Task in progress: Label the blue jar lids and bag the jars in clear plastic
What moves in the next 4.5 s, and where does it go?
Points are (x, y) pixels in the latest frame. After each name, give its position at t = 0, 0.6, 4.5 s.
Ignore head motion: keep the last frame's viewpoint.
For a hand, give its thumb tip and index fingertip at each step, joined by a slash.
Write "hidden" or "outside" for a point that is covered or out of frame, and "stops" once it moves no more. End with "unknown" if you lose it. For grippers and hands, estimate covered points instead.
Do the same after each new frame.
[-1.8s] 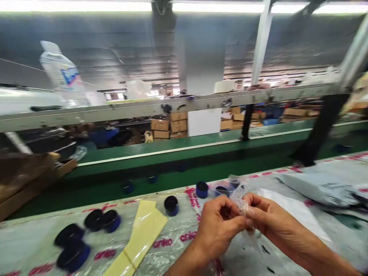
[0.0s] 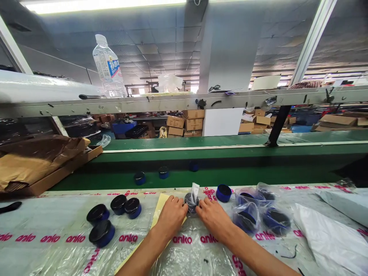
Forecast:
blue jar with dark lid: (194, 166) (194, 166) (176, 165)
left hand: (183, 212)/(185, 212) (184, 205)/(185, 209) (180, 168)/(179, 163)
right hand: (202, 213)/(199, 215) (204, 206)/(200, 206) unknown

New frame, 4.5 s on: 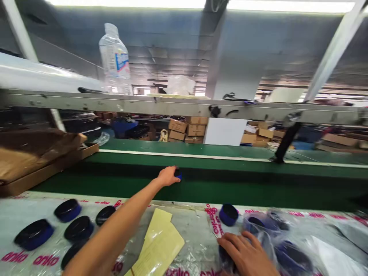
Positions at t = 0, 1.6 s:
blue jar with dark lid: (178, 175) (226, 218)
left hand: (182, 179)/(181, 173) (249, 275)/outside

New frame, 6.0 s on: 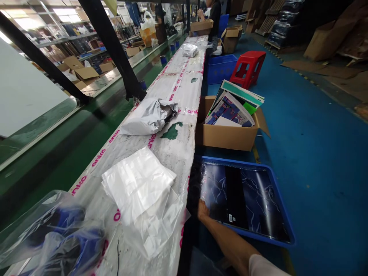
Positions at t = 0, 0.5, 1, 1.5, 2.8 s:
blue jar in clear bag: (41, 228) (41, 228) (41, 228) (41, 228) (102, 275)
blue jar in clear bag: (68, 217) (68, 217) (68, 217) (68, 217) (66, 226)
right hand: (192, 207)/(193, 201) (196, 200)/(199, 198) (197, 202)/(200, 199) (173, 215)/(170, 178) (48, 272)/(29, 254)

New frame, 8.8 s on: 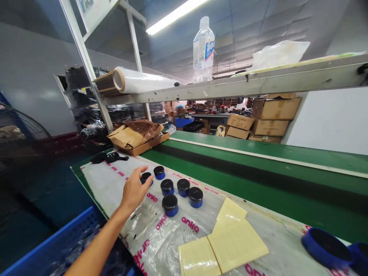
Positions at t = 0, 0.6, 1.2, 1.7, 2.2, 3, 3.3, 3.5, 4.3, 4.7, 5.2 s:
blue jar with dark lid: (326, 249) (326, 249) (326, 249) (326, 249) (339, 257) (330, 258) (334, 257) (328, 257) (335, 260) (335, 259) (339, 262)
blue jar with dark lid: (361, 257) (361, 257) (361, 257) (360, 248) outside outside outside outside outside outside outside
blue jar with dark lid: (146, 179) hidden hidden hidden hidden (165, 182) stops

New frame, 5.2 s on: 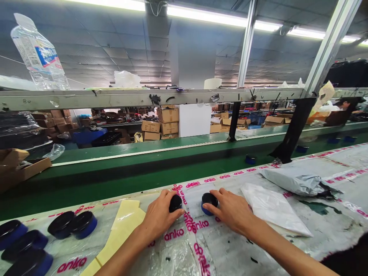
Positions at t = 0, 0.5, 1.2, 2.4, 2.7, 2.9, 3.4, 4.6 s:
blue jar with dark lid: (175, 204) (175, 206) (175, 203) (184, 202) (181, 205) stops
blue jar with dark lid: (209, 203) (208, 203) (208, 204) (204, 197) (202, 197) stops
yellow label sheet: (123, 228) (123, 228) (123, 228) (123, 228) (123, 228) (123, 228) (122, 241) (122, 240)
left hand: (181, 209)/(179, 195) (175, 215)/(177, 198) (183, 208)/(175, 198) (190, 214)/(183, 194) (191, 220)/(182, 192) (149, 217)/(149, 211) (124, 221)/(124, 199) (129, 212)/(130, 208)
right hand: (206, 204)/(210, 197) (209, 210)/(202, 195) (211, 212)/(200, 192) (204, 202)/(197, 182) (202, 202)/(197, 182) (202, 190)/(202, 178) (153, 213)/(148, 202) (138, 205)/(134, 204)

